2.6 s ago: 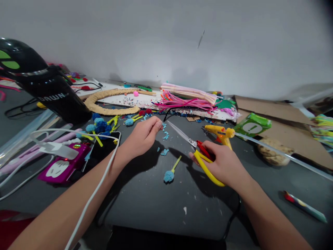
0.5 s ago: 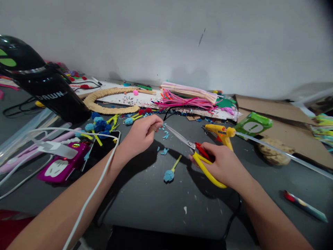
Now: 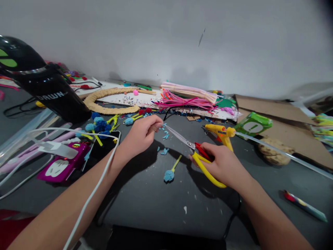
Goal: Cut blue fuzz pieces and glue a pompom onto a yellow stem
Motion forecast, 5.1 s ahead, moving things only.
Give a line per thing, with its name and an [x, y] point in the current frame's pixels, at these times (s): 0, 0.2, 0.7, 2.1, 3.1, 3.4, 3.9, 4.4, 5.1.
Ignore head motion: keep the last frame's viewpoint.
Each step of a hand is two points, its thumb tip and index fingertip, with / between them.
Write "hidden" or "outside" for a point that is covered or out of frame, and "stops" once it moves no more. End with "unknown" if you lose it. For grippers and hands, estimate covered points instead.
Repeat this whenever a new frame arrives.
left hand: [157, 126]/[160, 129] [156, 126]/[159, 130] [158, 125]/[159, 129] [164, 148]/[153, 154] [163, 136]/[163, 138] [160, 132]/[161, 135] [161, 131]/[163, 129] [158, 134]/[161, 134] [157, 137]/[159, 139]

